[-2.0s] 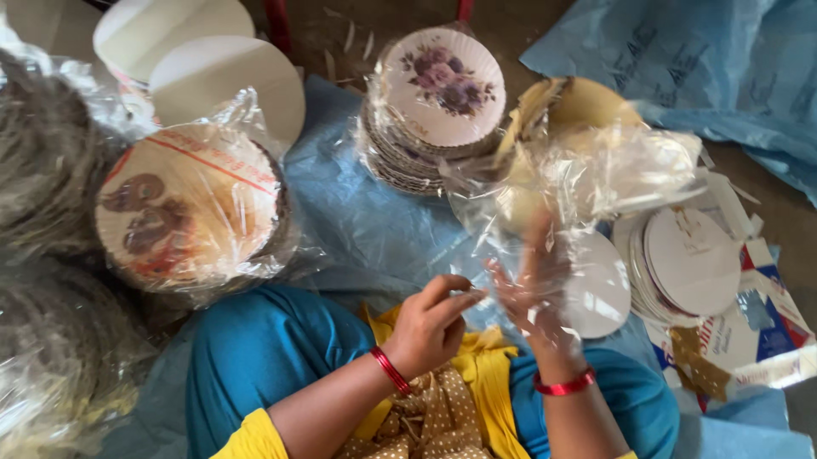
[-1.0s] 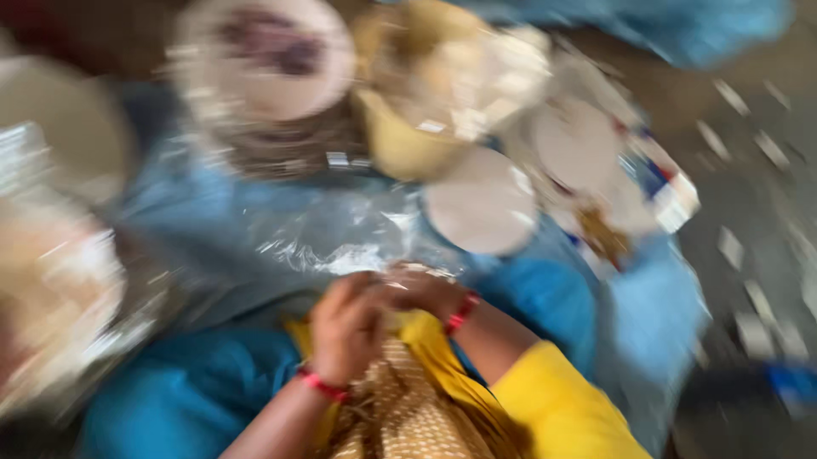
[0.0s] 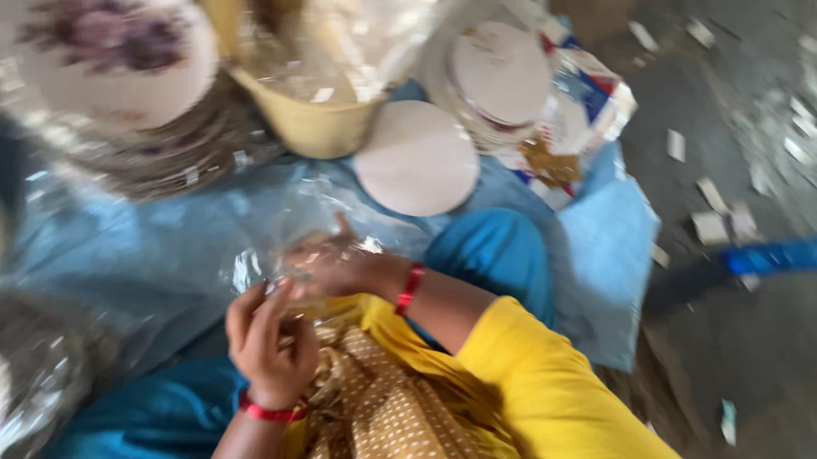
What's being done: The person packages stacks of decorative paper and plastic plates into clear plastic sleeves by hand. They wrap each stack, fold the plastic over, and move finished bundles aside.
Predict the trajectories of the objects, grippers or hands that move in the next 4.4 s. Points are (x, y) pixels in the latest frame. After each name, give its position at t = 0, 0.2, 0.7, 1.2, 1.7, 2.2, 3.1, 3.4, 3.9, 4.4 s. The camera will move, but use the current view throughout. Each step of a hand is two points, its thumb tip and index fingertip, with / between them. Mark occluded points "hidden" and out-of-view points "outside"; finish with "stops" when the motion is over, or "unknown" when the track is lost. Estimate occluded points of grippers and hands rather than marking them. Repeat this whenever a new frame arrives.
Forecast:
clear plastic bag: (313, 236) (292, 223) (316, 224) (319, 242) (314, 246) (307, 210) (325, 232) (347, 237) (341, 241) hidden
wrapped purple floral plate bundle: (108, 51) (108, 51) (108, 51) (108, 51) (108, 51) (108, 51) (108, 51) (123, 72) (127, 143) outside
left hand: (291, 318)/(286, 287) (294, 314)/(288, 280) (285, 314)/(277, 273) (304, 312)/(302, 269) (310, 318)/(310, 276) (311, 317)/(308, 280) (300, 281)/(305, 243) (352, 296)/(370, 277) (360, 291)/(370, 267) (372, 268)/(378, 245)
right hand: (295, 300)/(280, 256) (282, 241)/(295, 176) (293, 245)/(284, 188) (321, 274)/(311, 268) (329, 275)/(301, 267) (290, 252)/(278, 202) (337, 285)/(332, 285) (186, 157)/(162, 134) (194, 224)/(154, 169) (19, 370)/outside

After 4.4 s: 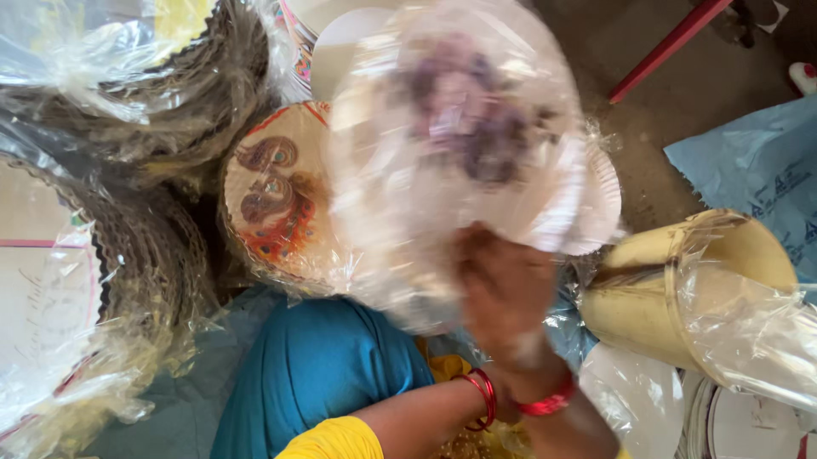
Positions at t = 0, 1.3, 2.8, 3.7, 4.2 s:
clear plastic bag: hidden (527, 352) (519, 341) (501, 336) (500, 338)
wrapped purple floral plate bundle: (457, 153) (337, 175) hidden hidden hidden
wrapped purple floral plate bundle: (590, 198) (549, 181) (325, 181) hidden hidden
wrapped purple floral plate bundle: hidden (521, 217) (626, 114) (332, 168) (332, 168)
wrapped green leaf-pattern plate bundle: hidden hidden (501, 206) (549, 176) (523, 184)
left hand: (528, 405)/(548, 399) (526, 406)/(530, 403) (535, 407)/(534, 397) (543, 408)/(536, 394) (538, 407)/(541, 396)
right hand: (465, 276)/(462, 254) (535, 210)/(557, 210) (522, 209)/(558, 192) (508, 212)/(516, 198) (466, 248)/(480, 224)

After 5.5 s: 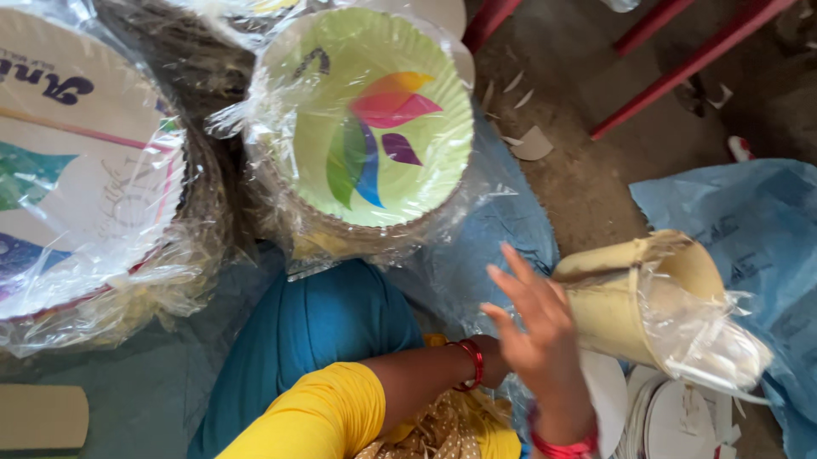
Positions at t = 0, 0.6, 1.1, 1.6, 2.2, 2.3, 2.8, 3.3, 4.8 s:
clear plastic bag: (472, 319) (529, 360) (540, 341) (528, 338) (529, 341) (530, 343) (525, 338) (545, 374) (588, 421)
left hand: (492, 375)/(502, 376) (487, 377)/(524, 369) (517, 386)/(563, 368) (514, 391)/(555, 371) (509, 395)/(549, 380) (509, 394)/(549, 382) (507, 395)/(547, 380) (510, 374)/(547, 352) (552, 447)/(637, 427)
right hand: (486, 307)/(497, 272) (542, 401)/(558, 372) (532, 391)/(543, 373) (520, 393)/(532, 381) (513, 392)/(522, 381) (513, 392)/(521, 382) (510, 391)/(519, 383) (651, 262)/outside (558, 458)/(588, 423)

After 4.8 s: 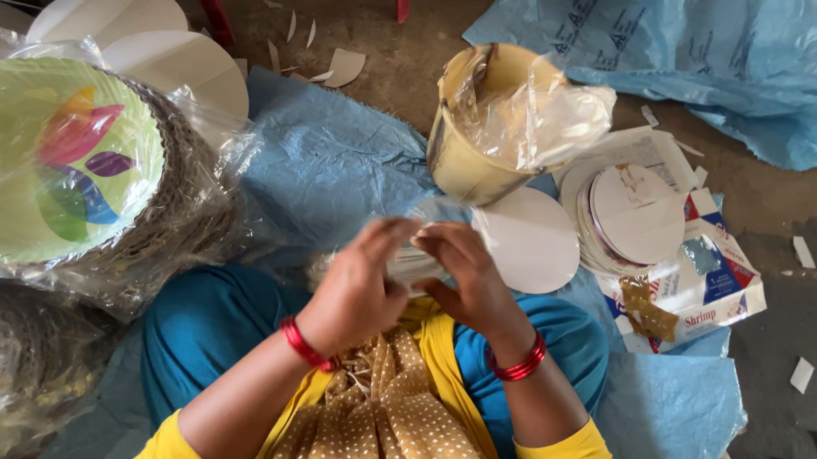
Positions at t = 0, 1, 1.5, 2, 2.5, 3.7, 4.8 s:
clear plastic bag: (408, 249) (423, 256) (398, 252) (373, 284) (354, 279) (361, 276) (373, 288)
stack of teal and orange plates: (402, 265) (425, 265) (396, 259) (373, 287) (354, 279) (360, 272) (373, 279)
left hand: (392, 289)/(423, 223) (327, 243)/(332, 237) (398, 192)/(399, 194) (381, 296)/(379, 286) (346, 301)/(337, 302) (343, 305)/(333, 319) (344, 323)/(336, 326)
right hand: (419, 294)/(422, 250) (537, 244)/(544, 242) (432, 304)/(417, 304) (389, 264)/(390, 264) (358, 293)/(360, 273) (354, 298)/(357, 289) (351, 296)/(336, 265)

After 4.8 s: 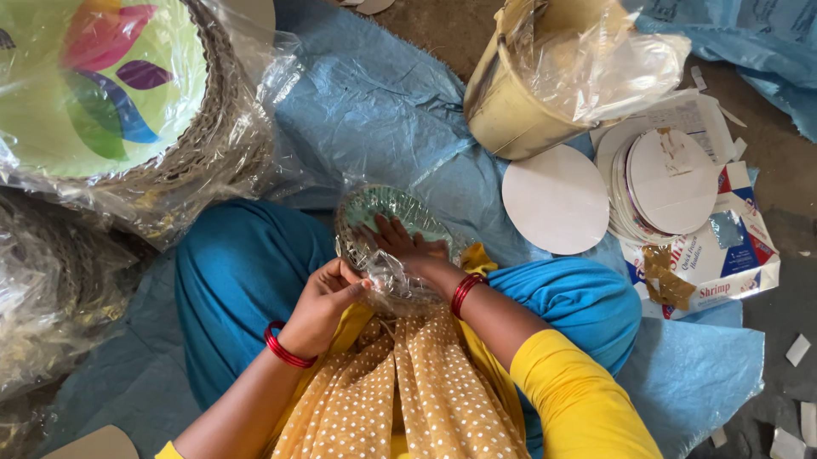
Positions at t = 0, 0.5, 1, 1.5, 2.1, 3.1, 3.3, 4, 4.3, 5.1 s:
clear plastic bag: (393, 249) (388, 242) (398, 243) (397, 236) (391, 237) (397, 238) (397, 239) (397, 242) (398, 241) (419, 192)
stack of teal and orange plates: (393, 240) (388, 237) (398, 238) (397, 232) (391, 234) (396, 236) (397, 236) (397, 242) (398, 241) (419, 194)
left hand: (364, 284)/(356, 286) (356, 276)/(345, 281) (354, 273)/(352, 268) (324, 277)/(336, 274) (373, 265)/(376, 268) (360, 268)/(363, 268) (360, 264)/(366, 265) (366, 269)/(341, 239) (361, 296)/(375, 258) (405, 213)/(382, 166)
right hand: (367, 255)/(353, 222) (390, 280)/(390, 265) (402, 251)/(400, 254) (416, 226)/(421, 226) (369, 247)/(371, 247) (384, 258)/(373, 242) (374, 281)/(372, 254) (388, 256)/(369, 229) (382, 261)/(372, 226) (435, 220)/(447, 167)

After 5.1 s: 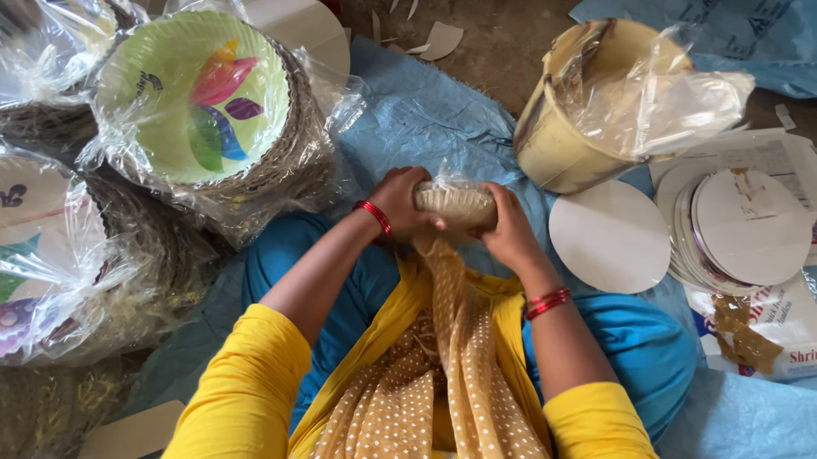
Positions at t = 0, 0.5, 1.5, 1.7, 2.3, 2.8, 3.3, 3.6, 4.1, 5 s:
clear plastic bag: (454, 204) (299, 49) (252, 90) stops
stack of teal and orange plates: (454, 207) (300, 49) (248, 88) stops
clear plastic bag: hidden hidden (669, 106) (643, 84) (517, 192) (612, 240) (642, 175) (688, 194) (637, 202) (605, 208)
left hand: (441, 223)/(423, 181) (299, 131)/(287, 121) (456, 243)/(451, 237) (454, 232)/(453, 213) (456, 255)/(469, 215) (446, 209)/(467, 220) (489, 236)/(497, 223) (482, 252)/(502, 242) (469, 226)/(462, 209) (448, 212)/(447, 205)
right hand: (469, 233)/(482, 183) (505, 204)/(513, 182) (621, 133)/(651, 123) (605, 141)/(605, 138) (495, 246)/(491, 242) (725, 187)/(703, 169) (729, 183)/(700, 190) (789, 197)/(771, 193) outside/(775, 205) (761, 160)/(737, 182)

